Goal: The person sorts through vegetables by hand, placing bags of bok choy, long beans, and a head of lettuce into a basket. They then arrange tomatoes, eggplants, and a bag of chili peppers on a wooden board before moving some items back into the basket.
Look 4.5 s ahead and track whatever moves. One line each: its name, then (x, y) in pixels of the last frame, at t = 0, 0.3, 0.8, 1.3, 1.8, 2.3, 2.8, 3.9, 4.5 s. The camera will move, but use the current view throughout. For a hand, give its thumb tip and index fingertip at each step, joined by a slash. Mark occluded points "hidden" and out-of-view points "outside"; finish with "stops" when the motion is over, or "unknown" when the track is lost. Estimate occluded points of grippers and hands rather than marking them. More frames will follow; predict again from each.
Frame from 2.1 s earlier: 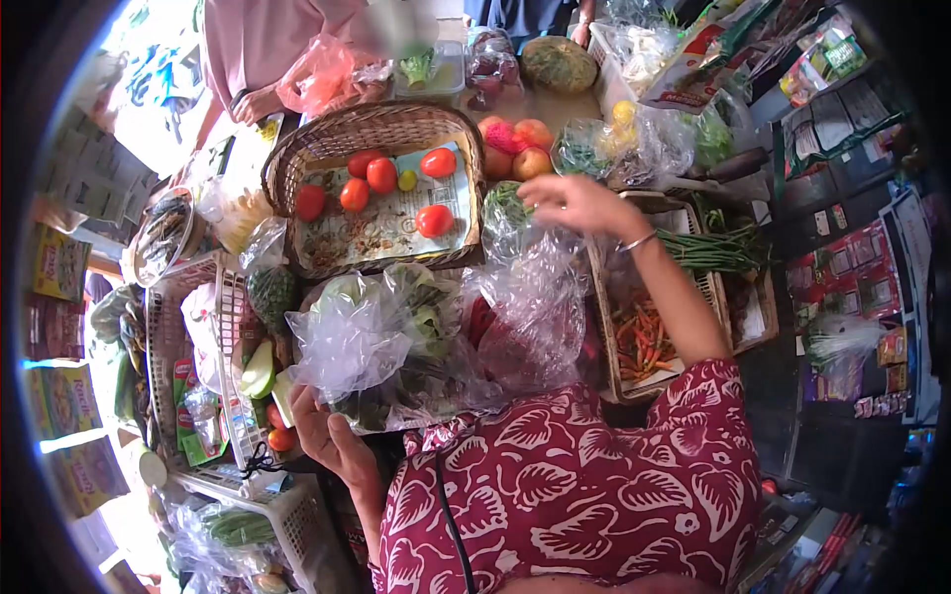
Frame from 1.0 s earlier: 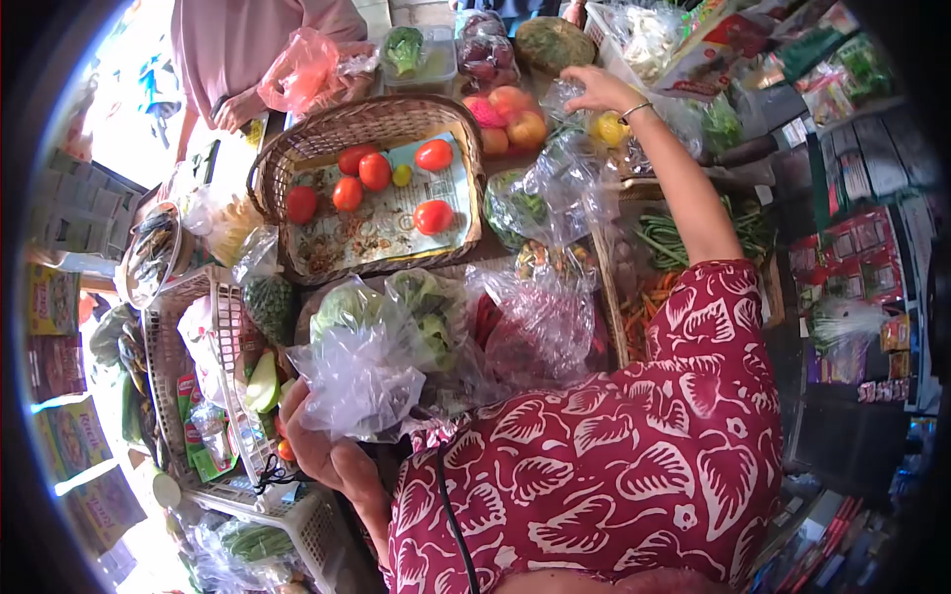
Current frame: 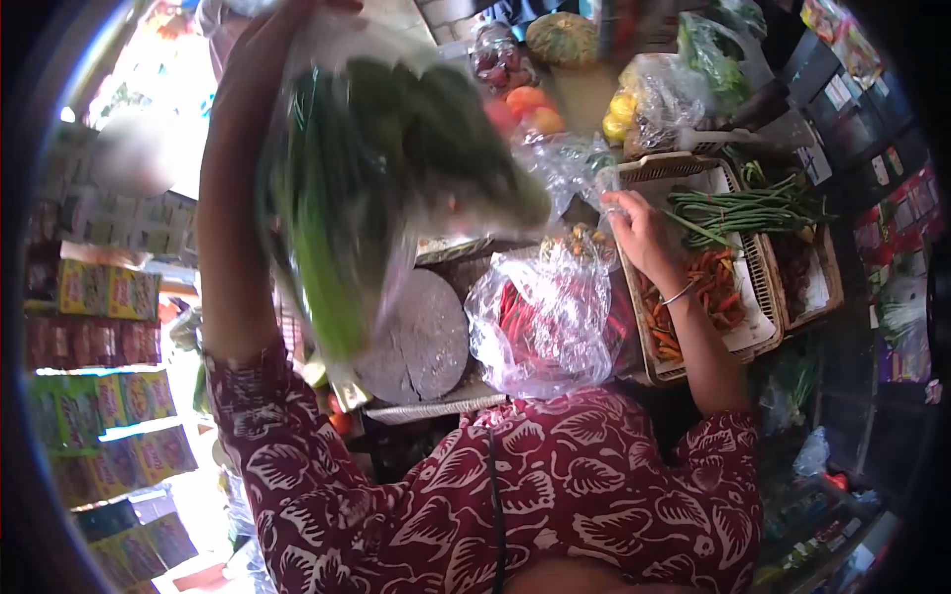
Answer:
clear bag of bok choy: (379, 178) (528, 58) (534, 91) (583, 105) (569, 78) stops
clear bag of green chilies: (557, 175) (545, 176) (552, 172) (556, 178) (544, 181) (551, 191) (536, 174) (538, 163) (538, 163)
left hand: outside/(350, 11) outside (520, 6)/(510, 5) (619, 46)/(612, 34) (529, 108)/(542, 79) (538, 143)/(539, 130) (544, 195)/(500, 188) (542, 206)/(513, 175) (545, 207)/(525, 174)
right hand: (616, 211)/(609, 196) (619, 211)/(612, 197) (623, 215)/(616, 195) (625, 212)/(619, 184) (640, 127)/(639, 125) (636, 82)/(636, 83) (497, 75)/(466, 19) (604, 166)/(598, 151) (644, 192)/(634, 163)

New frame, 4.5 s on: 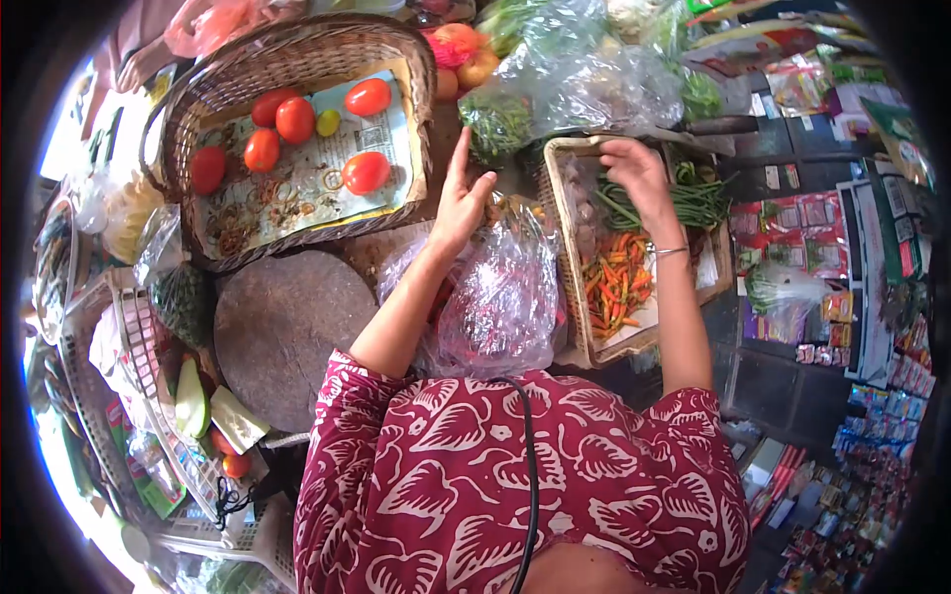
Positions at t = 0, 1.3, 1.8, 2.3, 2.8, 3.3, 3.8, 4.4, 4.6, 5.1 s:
clear bag of small mixed chilies: (516, 220) (516, 220) (516, 220) (516, 220) (516, 220) (516, 220) (508, 165) (496, 170) (501, 190) hidden
left hand: (493, 173)/(469, 126) (494, 173)/(463, 126) (496, 175)/(462, 127) (499, 176)/(463, 126) (499, 174)/(463, 126) (488, 153)/(469, 116) (485, 295)/(465, 252) (497, 210)/(460, 167) (428, 244)/(395, 208) (434, 320)/(412, 276)
right hand: (608, 174)/(603, 141) (588, 192)/(599, 173) (561, 236)/(612, 193) unknown

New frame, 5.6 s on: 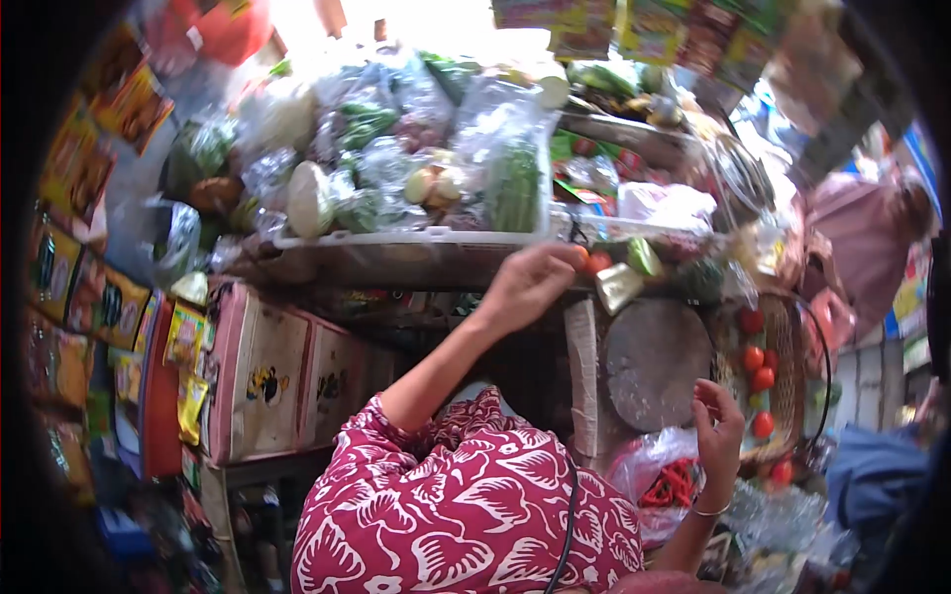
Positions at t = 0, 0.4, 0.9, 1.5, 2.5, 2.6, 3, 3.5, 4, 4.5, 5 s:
bag of purple eggplants: hidden hidden hidden hidden outside outside (636, 162) (757, 442) hidden hidden hidden
pink plastic bag with lettuce: hidden hidden (521, 50) (521, 50) (521, 50) (521, 50) (521, 50) (521, 50) (563, 87) (532, 54) (536, 60)
left hand: (566, 271)/(576, 253) (324, 38)/(334, 30) (447, 38)/(446, 34) (512, 27)/(510, 20) outside outside outside (499, 1)/outside (534, 86)/(550, 88) (483, 11)/(489, 28) (372, 69)/(384, 52)
right hand: (699, 400)/(703, 380) (628, 233)/(626, 225) (613, 225)/(627, 206) (604, 216)/(622, 198) (561, 89)/(558, 89) (510, 45)/(524, 33) (622, 200)/(647, 182) (751, 447)/(781, 448) (608, 64)/(610, 49) (506, 29)/(518, 17) (458, 28)/(462, 3)

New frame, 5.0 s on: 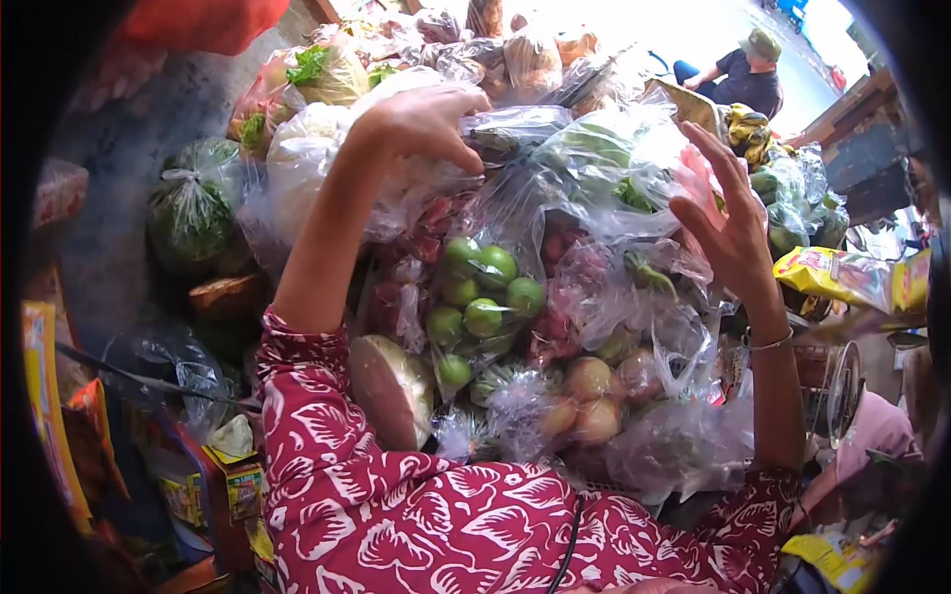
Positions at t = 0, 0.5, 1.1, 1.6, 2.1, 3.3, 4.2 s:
bag of long dark eggplants: (505, 134) (499, 178) (354, 180) outside (691, 565) (698, 593) (698, 593)
pink plastic bag with lettuce: (695, 193) (695, 193) (695, 193) (695, 193) (695, 193) (695, 193) (722, 185)
left hand: (471, 154)/(485, 99) (502, 146)/(524, 100) (297, 86)/(346, 25) outside outside/(738, 565) (521, 121)/(532, 62) (681, 160)/(686, 126)
right hand: (672, 206)/(686, 127) (714, 351)/(769, 263) (701, 508)/(729, 478) outside/(605, 560) (672, 547)/(677, 538) (694, 543)/(723, 538) (694, 504)/(712, 497)

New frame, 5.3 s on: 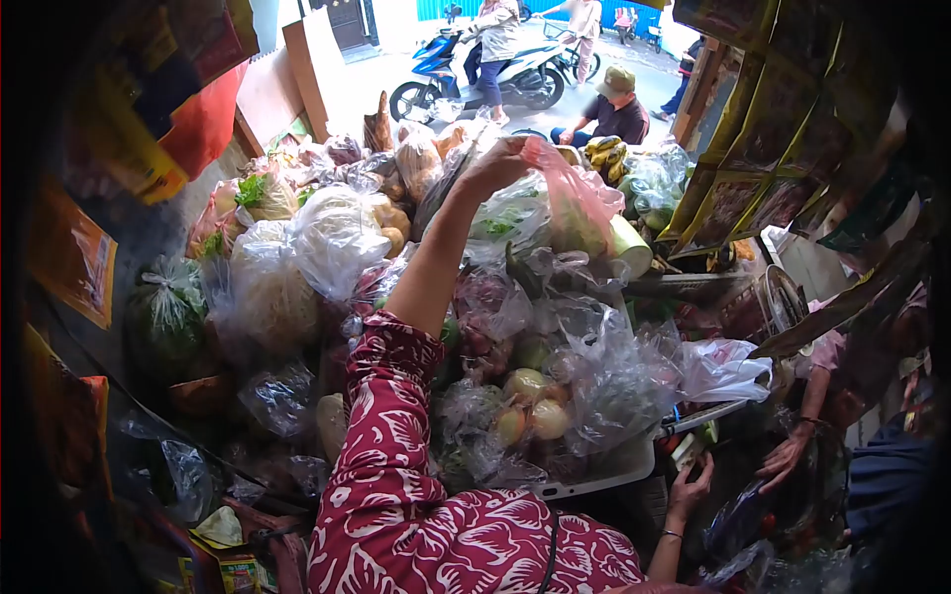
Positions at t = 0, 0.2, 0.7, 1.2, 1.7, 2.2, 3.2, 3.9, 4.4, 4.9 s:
pink plastic bag with lettuce: (575, 205) (574, 205) (573, 201) (594, 229) (584, 207) (584, 207) (585, 218) (537, 139) (548, 148) (552, 127)
clear bag of leafy greens: (510, 223) (510, 223) (510, 223) (510, 223) (510, 223) (510, 223) (510, 223) (510, 223) (501, 203) (571, 196)
cut piece of pale green gourd: (627, 248) (627, 248) (627, 248) (627, 248) (627, 248) (627, 248) (632, 244) (694, 243) (694, 251) (694, 251)
left hand: (542, 157)/(552, 152) (533, 135)/(542, 134) (535, 122)/(537, 125) (589, 305)/(580, 290) (464, 140)/(462, 123) (467, 151)/(435, 118) (575, 219)/(590, 183) (527, 77)/(531, 74) (474, 83)/(480, 84) (477, 105)/(476, 109)
right hand: (691, 463)/(708, 448) (692, 464)/(708, 448) (692, 465)/(708, 450) (691, 465)/(706, 450) (691, 464)/(705, 450) (691, 464)/(706, 451) (620, 254)/(642, 229) (662, 248)/(677, 216) (491, 208)/(491, 187) (631, 101)/(624, 100)

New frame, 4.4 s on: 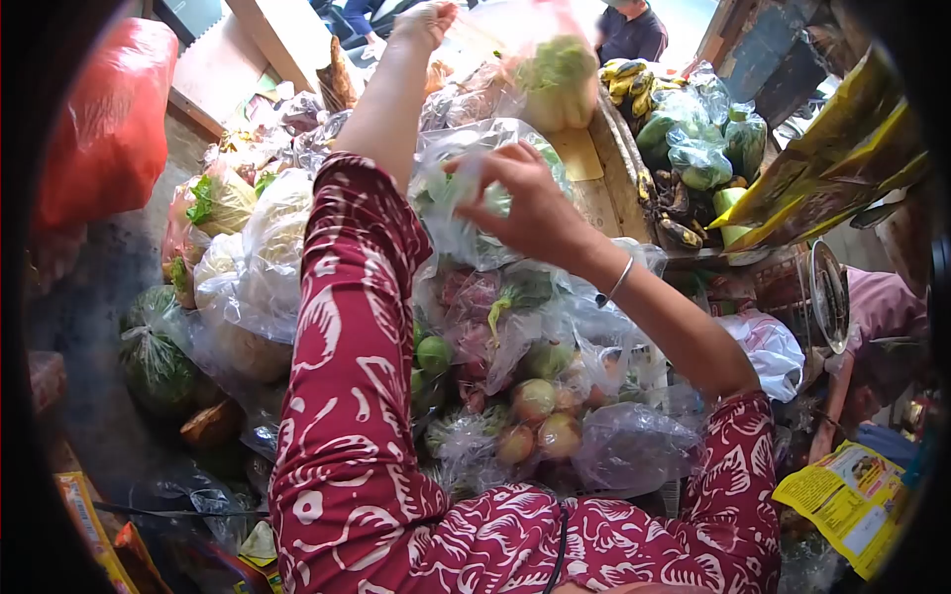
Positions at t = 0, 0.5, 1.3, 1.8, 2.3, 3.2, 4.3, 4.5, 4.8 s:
bag of purple eggplants: (416, 150) (416, 150) (416, 150) (416, 150) (416, 150) (410, 158) (688, 375) stops
clear bag of leafy greens: (483, 186) (582, 138) (593, 118) (585, 91) (561, 112) (550, 119) hidden hidden hidden
clear bag of cucumbers: hidden hidden (516, 137) (515, 176) (593, 181) (593, 181) hidden hidden hidden
left hand: (445, 4)/(452, 5) (443, 37)/(445, 41) (539, 170)/(534, 143) (519, 128)/(522, 121) (601, 132)/(611, 127) (419, 140)/(412, 136) (515, 241)/(535, 195) (465, 252)/(479, 215) (477, 358)/(494, 330)
right hand: (467, 201)/(465, 166) (659, 22)/(648, 19) (571, 201)/(620, 139) (544, 117)/(606, 123) (614, 138)/(599, 122) (655, 138)/(674, 104) (668, 453)/(671, 432) (647, 450)/(648, 430) (676, 448)/(680, 436)

